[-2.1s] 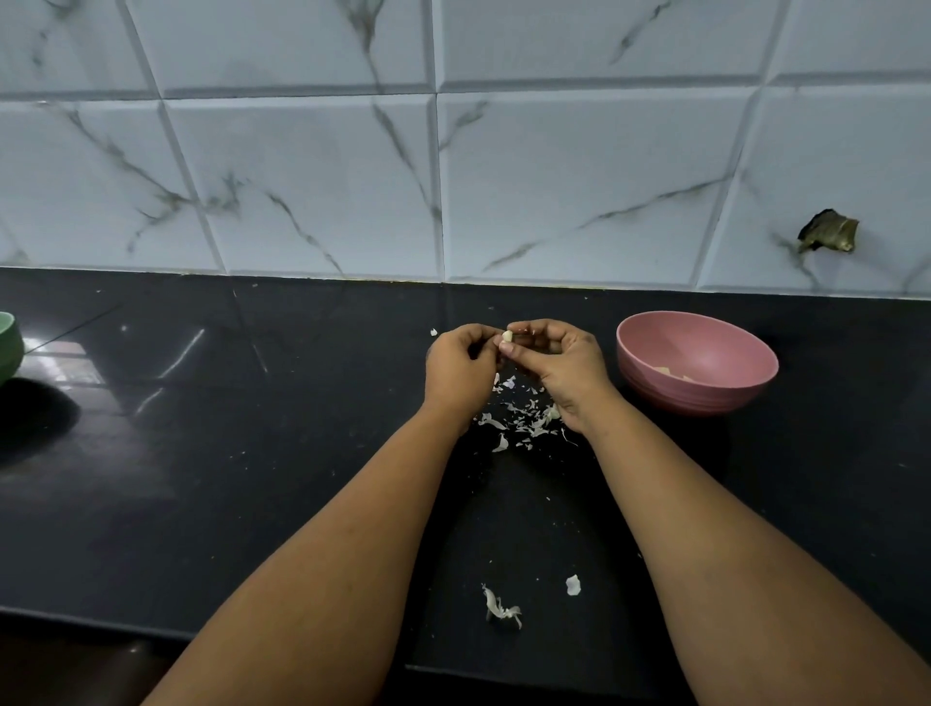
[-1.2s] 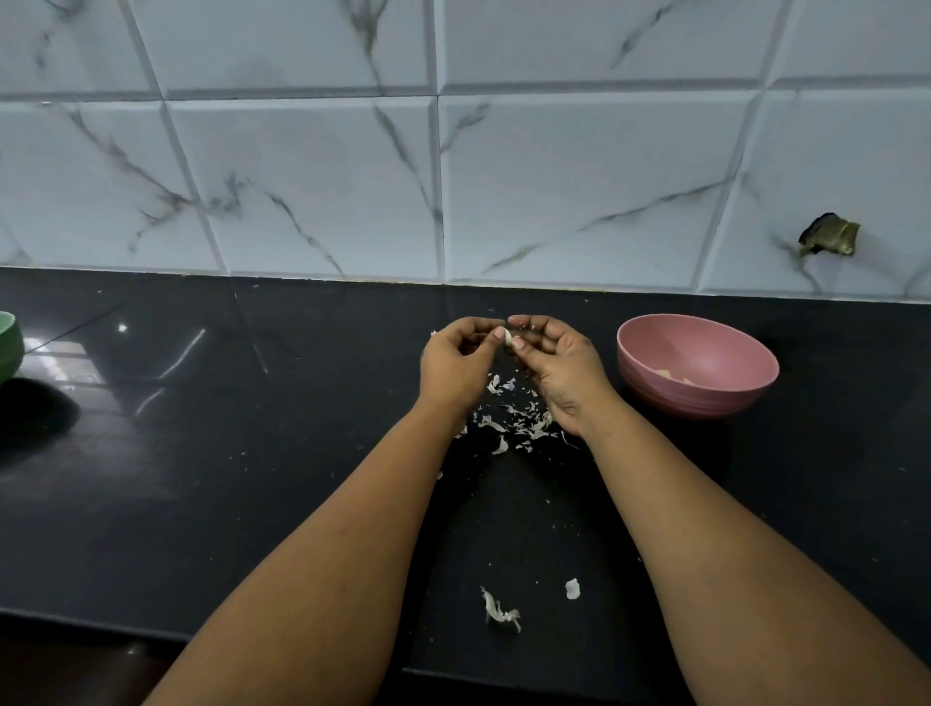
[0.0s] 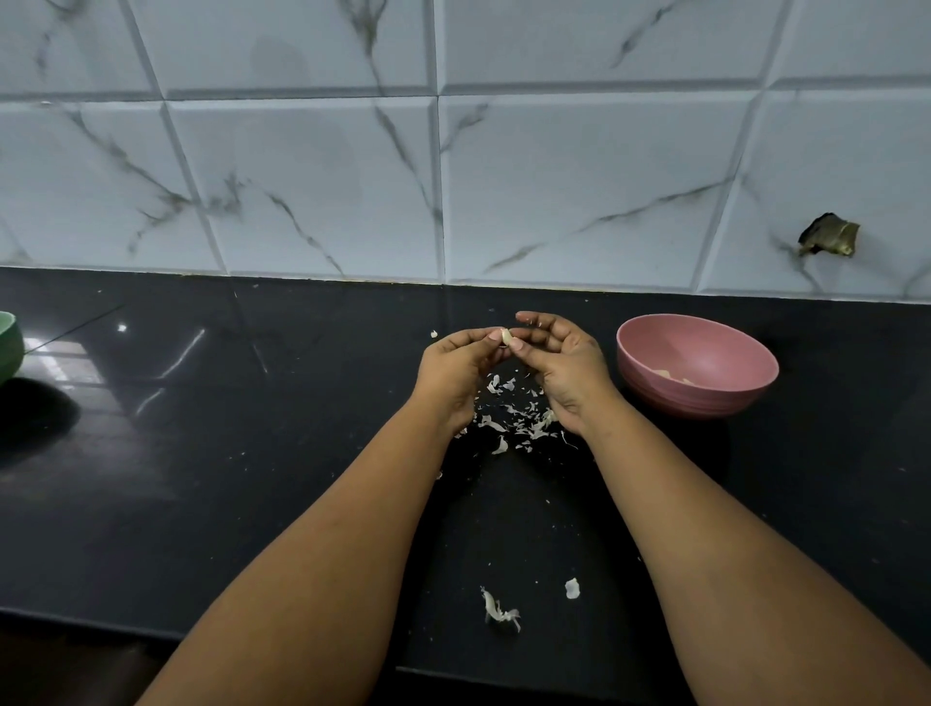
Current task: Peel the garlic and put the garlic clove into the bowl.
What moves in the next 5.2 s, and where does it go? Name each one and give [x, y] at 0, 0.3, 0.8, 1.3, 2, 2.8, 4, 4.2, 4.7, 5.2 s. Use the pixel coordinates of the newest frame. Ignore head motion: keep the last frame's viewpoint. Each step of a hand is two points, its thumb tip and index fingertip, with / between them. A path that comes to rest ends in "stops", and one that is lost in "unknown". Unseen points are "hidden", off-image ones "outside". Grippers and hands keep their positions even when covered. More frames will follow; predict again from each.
left hand: [501, 339]/[504, 336] [491, 337]/[497, 341] [480, 343]/[489, 365] [456, 346]/[473, 310] [498, 340]/[495, 346] [518, 335]/[514, 339] [491, 339]/[492, 355] [489, 337]/[479, 375] [506, 329]/[498, 342] [506, 333]/[512, 334]
right hand: [505, 345]/[515, 318] [503, 347]/[504, 323] [518, 334]/[511, 321] [527, 340]/[513, 330] [510, 337]/[506, 336] [521, 327]/[516, 324] [516, 338]/[504, 333] [519, 339]/[509, 332] stops

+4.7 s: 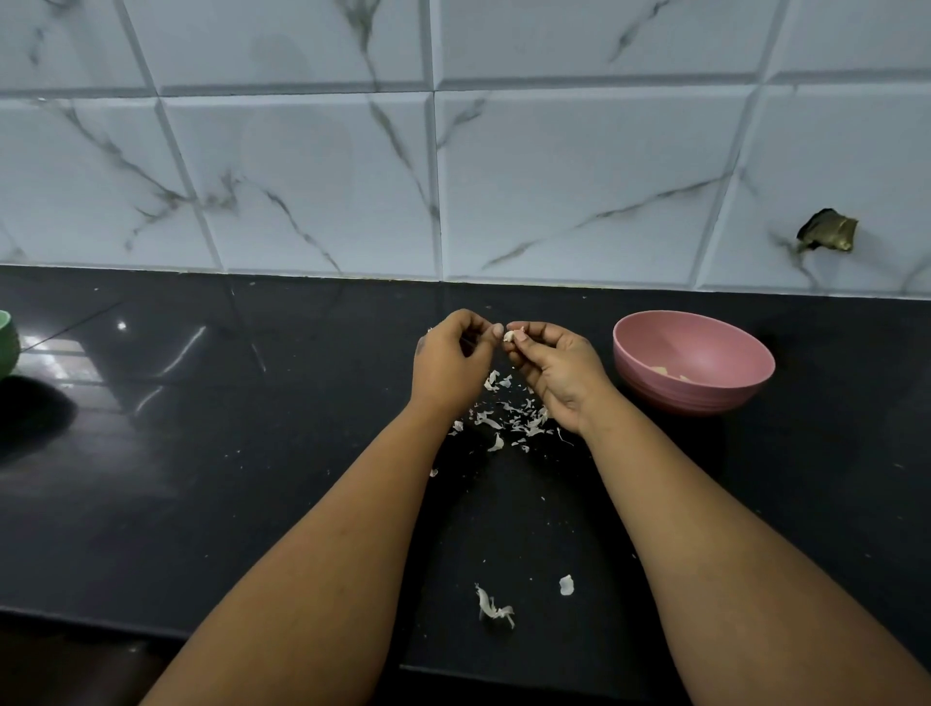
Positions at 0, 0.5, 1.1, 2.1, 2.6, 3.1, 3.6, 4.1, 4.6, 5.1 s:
plump white garlic clove: [508, 336] [509, 331] [501, 333] [503, 329] [522, 328] [535, 325] [520, 326] [504, 332] stops
left hand: [501, 326]/[493, 339] [502, 330]/[507, 331] [485, 327]/[488, 333] [480, 324]/[492, 342] [492, 342]/[479, 378] [466, 363]/[484, 339] [477, 343]/[474, 322] [497, 332]/[505, 333] [490, 332]/[497, 338] [482, 332]/[493, 339]
right hand: [512, 335]/[506, 328] [513, 332]/[508, 325] [503, 335]/[499, 328] [510, 318]/[494, 321] [528, 323]/[510, 322] [542, 320]/[521, 319] [523, 328]/[515, 317] [504, 335]/[501, 325] stops

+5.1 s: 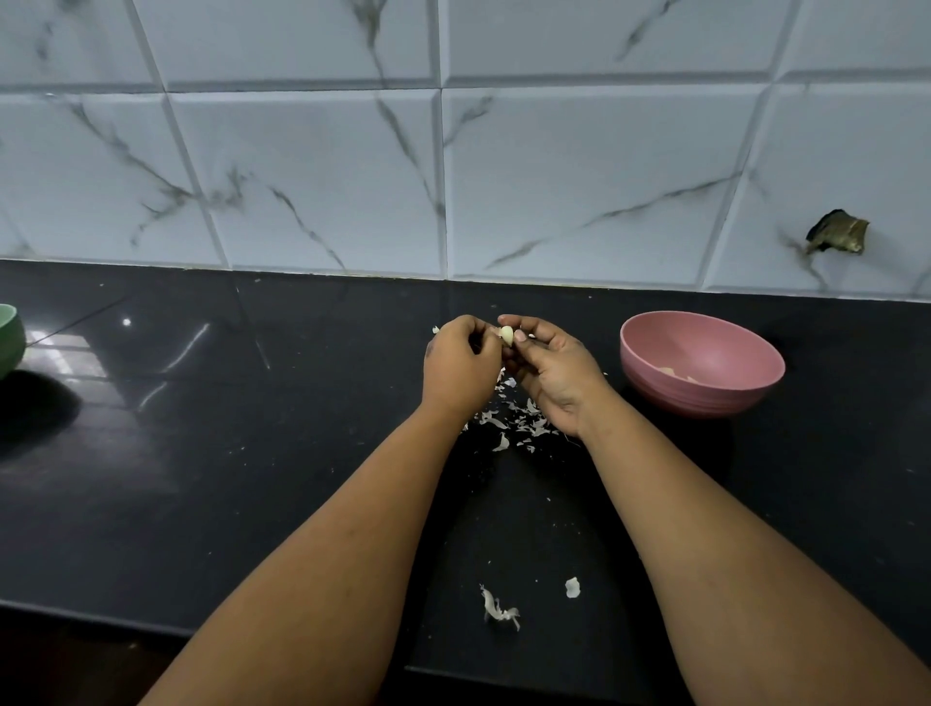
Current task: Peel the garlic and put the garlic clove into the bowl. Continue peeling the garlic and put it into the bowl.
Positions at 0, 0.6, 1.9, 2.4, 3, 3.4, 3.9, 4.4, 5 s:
left hand: [488, 331]/[499, 338] [463, 330]/[467, 358] [492, 326]/[495, 328] [503, 344]/[500, 329] [496, 333]/[495, 323] [508, 334]/[504, 340] [510, 336]/[522, 338] [489, 326]/[491, 333] [494, 350]/[499, 344]
right hand: [512, 335]/[499, 321] [515, 336]/[501, 318] [513, 337]/[512, 323] [504, 342]/[507, 333] [509, 342]/[508, 330] [502, 343]/[496, 321] [509, 345]/[516, 333] [513, 333]/[504, 322] [625, 280]/[613, 267]

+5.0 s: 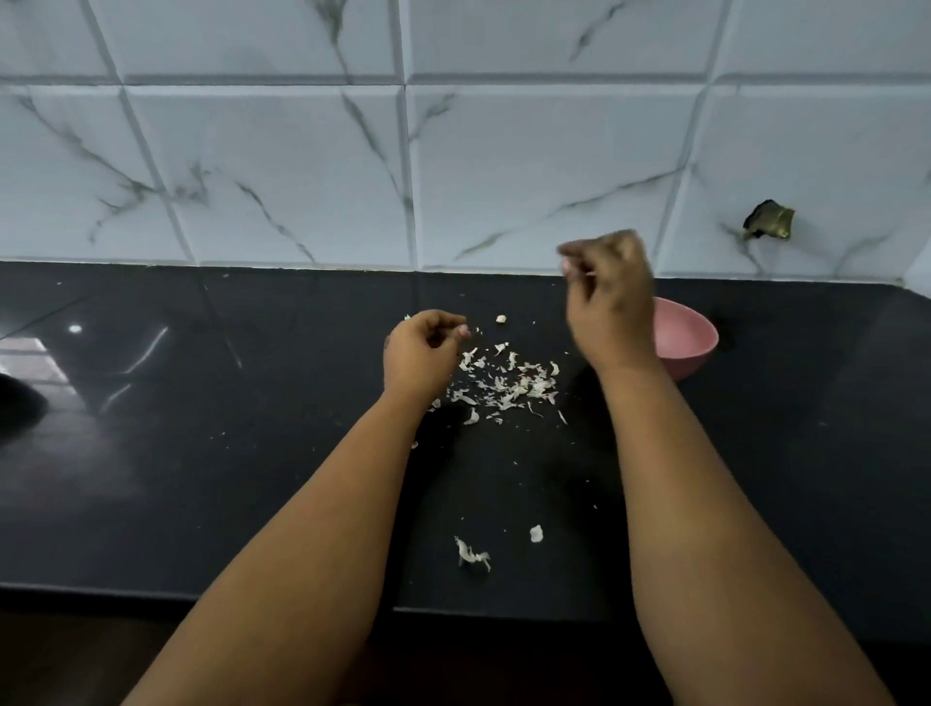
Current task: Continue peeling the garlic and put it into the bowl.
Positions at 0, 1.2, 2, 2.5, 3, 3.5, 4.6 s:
small white garlic clove: [500, 319] [476, 328] [475, 321] [469, 330] [474, 327] [464, 323] [466, 329]
left hand: [462, 332]/[466, 326] [364, 313]/[371, 318] [448, 323]/[442, 304] [466, 331]/[466, 330] [470, 332]/[466, 332] [460, 326]/[465, 322] [464, 330]/[471, 326]
right hand: [575, 263]/[565, 252] [482, 330]/[479, 322] [476, 318]/[485, 321] [471, 335]/[476, 332] [477, 328]/[475, 330] [464, 330]/[472, 328] [467, 338]/[471, 335]

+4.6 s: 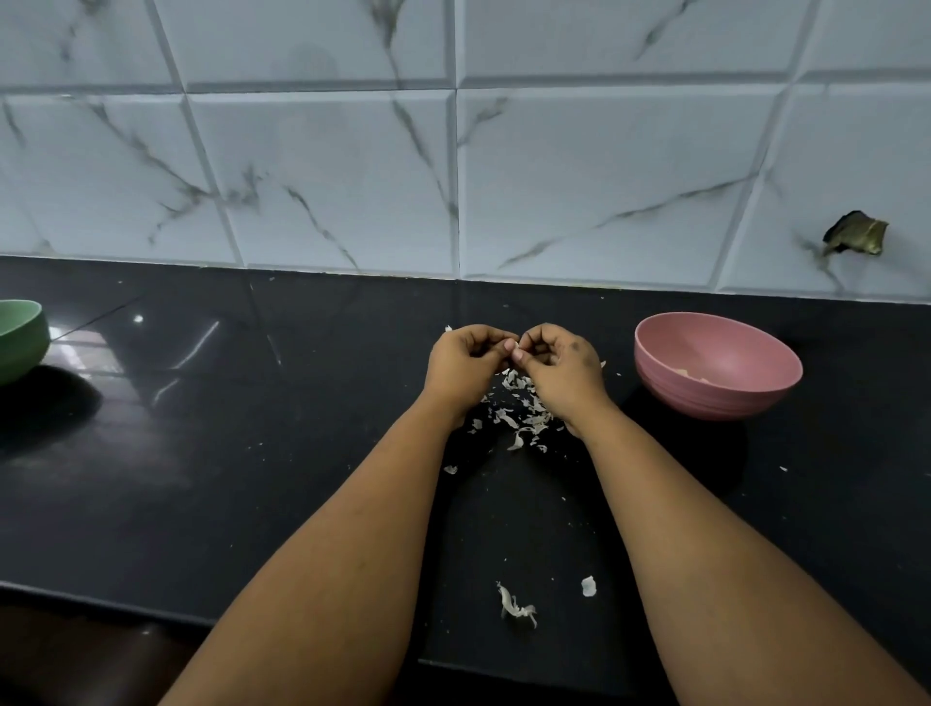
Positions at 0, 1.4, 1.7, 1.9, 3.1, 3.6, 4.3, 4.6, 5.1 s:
small white garlic clove: [514, 346] hidden [511, 346] [512, 341] [517, 336] [514, 334] [528, 328] hidden hidden
left hand: [511, 346]/[519, 343] [468, 325]/[471, 335] [495, 328]/[492, 339] [509, 346]/[506, 341] [510, 340]/[512, 338] [507, 330]/[519, 336] [495, 331]/[502, 335] [460, 314]/[459, 321] [444, 309]/[443, 319]
right hand: [513, 355]/[518, 353] [507, 353]/[501, 346] [525, 352]/[510, 335] [515, 346]/[519, 320] [520, 338]/[519, 331] [523, 335]/[518, 332] [528, 330]/[524, 314] [507, 352]/[508, 343] [488, 320]/[490, 321]

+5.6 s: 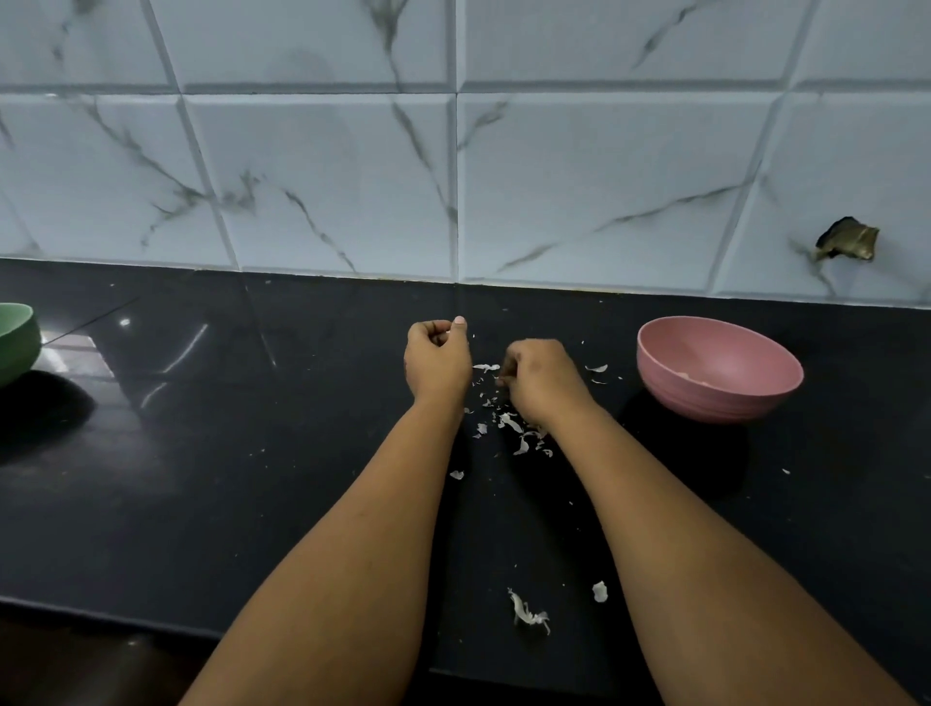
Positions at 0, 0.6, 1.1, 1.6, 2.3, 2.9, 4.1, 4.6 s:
left hand: [454, 316]/[450, 325] [527, 334]/[526, 333] [511, 334]/[518, 334] [514, 328]/[517, 328] [517, 340]/[523, 325] [522, 347]/[516, 320] [519, 340]/[523, 334] [524, 340]/[528, 323]
right hand: [512, 377]/[505, 381] [527, 324]/[530, 326] [522, 334]/[517, 329] [520, 330]/[519, 319] [522, 329]/[526, 328] [530, 335]/[526, 341] [521, 338]/[530, 334] [527, 332]/[529, 335]

